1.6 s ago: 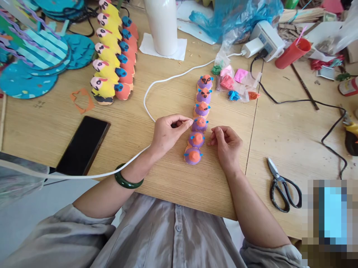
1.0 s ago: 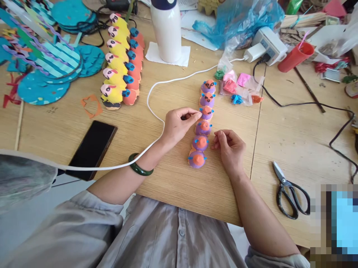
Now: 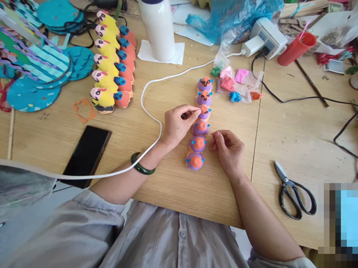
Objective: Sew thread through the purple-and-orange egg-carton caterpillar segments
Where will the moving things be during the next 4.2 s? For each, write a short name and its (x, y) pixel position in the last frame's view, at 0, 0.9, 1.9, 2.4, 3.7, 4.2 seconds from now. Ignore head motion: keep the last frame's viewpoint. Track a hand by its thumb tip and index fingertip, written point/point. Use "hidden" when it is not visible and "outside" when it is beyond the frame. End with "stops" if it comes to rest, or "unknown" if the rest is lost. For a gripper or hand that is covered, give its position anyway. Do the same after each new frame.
small black clay lump: (184, 116) (184, 116) (194, 136) (194, 136) (182, 116) (184, 116)
left hand: (200, 110)/(200, 114) (200, 111)/(200, 113) (215, 133)/(217, 134) (216, 135)/(217, 134) (200, 111)/(199, 113) (201, 111)/(199, 113)
right hand: (214, 131)/(212, 137) (214, 130)/(212, 136) (217, 133)/(217, 137) (220, 133)/(219, 138) (217, 130)/(216, 130) (215, 132)/(212, 132)

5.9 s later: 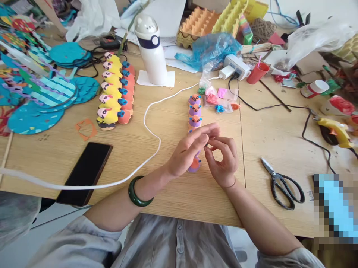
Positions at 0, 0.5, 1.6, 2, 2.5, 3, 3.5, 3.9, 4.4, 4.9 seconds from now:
small black clay lump: hidden hidden hidden hidden hidden hidden hidden hidden (186, 138) (186, 149)
left hand: (206, 133)/(219, 127) (206, 143)/(205, 144) (204, 140)/(200, 148) (206, 141)/(201, 148) (207, 141)/(202, 148) (201, 136)/(198, 142) (194, 133)/(196, 130) (194, 133)/(197, 132) (196, 137)/(198, 137) (205, 146)/(206, 147)
right hand: (206, 146)/(206, 142) (203, 148)/(205, 141) (203, 149)/(203, 144) (202, 148)/(202, 145) (202, 148)/(202, 145) (203, 148)/(201, 147) (208, 141)/(206, 150) (211, 137)/(209, 145) (211, 137)/(206, 148) (206, 141)/(205, 156)

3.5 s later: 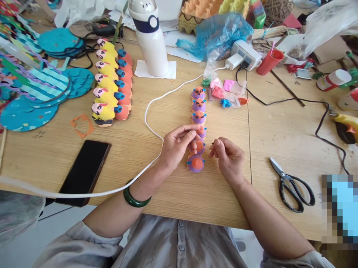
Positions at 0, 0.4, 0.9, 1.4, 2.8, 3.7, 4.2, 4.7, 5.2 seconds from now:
thin black clay strand: (214, 141) (216, 139) (215, 140) (211, 144) (210, 141) (212, 139) (210, 141) (208, 140) (207, 139)
small black clay lump: hidden hidden (189, 136) (190, 149) (189, 147) stops
left hand: (199, 131)/(201, 127) (198, 132)/(201, 129) (200, 136)/(202, 136) (211, 146)/(211, 146) (210, 144)/(211, 142) (202, 135)/(207, 130) (209, 143)/(209, 142) (207, 138)/(209, 139) (206, 137)/(210, 135)
right hand: (213, 140)/(211, 149) (218, 136)/(214, 144) (217, 136)/(212, 147) (212, 140)/(210, 156) (212, 138)/(211, 150) (215, 135)/(212, 147) (211, 139)/(209, 149) (210, 139)/(209, 147) (209, 139)/(208, 145)

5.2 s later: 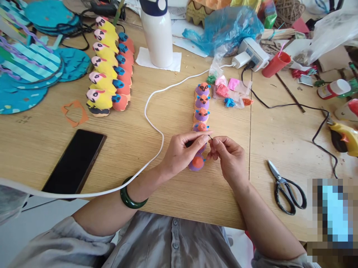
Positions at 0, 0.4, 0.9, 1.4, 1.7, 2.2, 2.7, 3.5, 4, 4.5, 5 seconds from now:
left hand: (210, 136)/(214, 134) (209, 136)/(212, 134) (211, 140)/(215, 138) (209, 138)/(214, 138) (211, 143)/(216, 137) (211, 140)/(209, 140) (206, 129)/(212, 138) (215, 140)/(211, 149) (211, 141)/(209, 151) (212, 141)/(213, 142) (213, 143)/(213, 144)
right hand: (213, 138)/(210, 144) (214, 138)/(211, 145) (211, 139)/(209, 147) (214, 138)/(209, 147) (215, 138)/(210, 149) (218, 135)/(209, 142) (220, 136)/(214, 136) (213, 143)/(214, 142) (211, 144)/(210, 142) (220, 137)/(217, 145) (219, 137)/(213, 147)

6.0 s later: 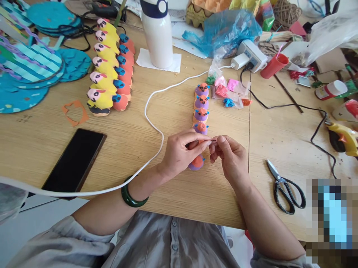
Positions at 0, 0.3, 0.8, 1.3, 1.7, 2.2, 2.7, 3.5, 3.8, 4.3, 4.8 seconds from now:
left hand: (212, 141)/(213, 140) (209, 137)/(213, 136) (208, 136)/(210, 136) (211, 140)/(213, 139) (211, 141)/(213, 137) (211, 139)/(212, 141) (212, 138)/(213, 139) (208, 133)/(212, 135) (212, 139)/(214, 137) stops

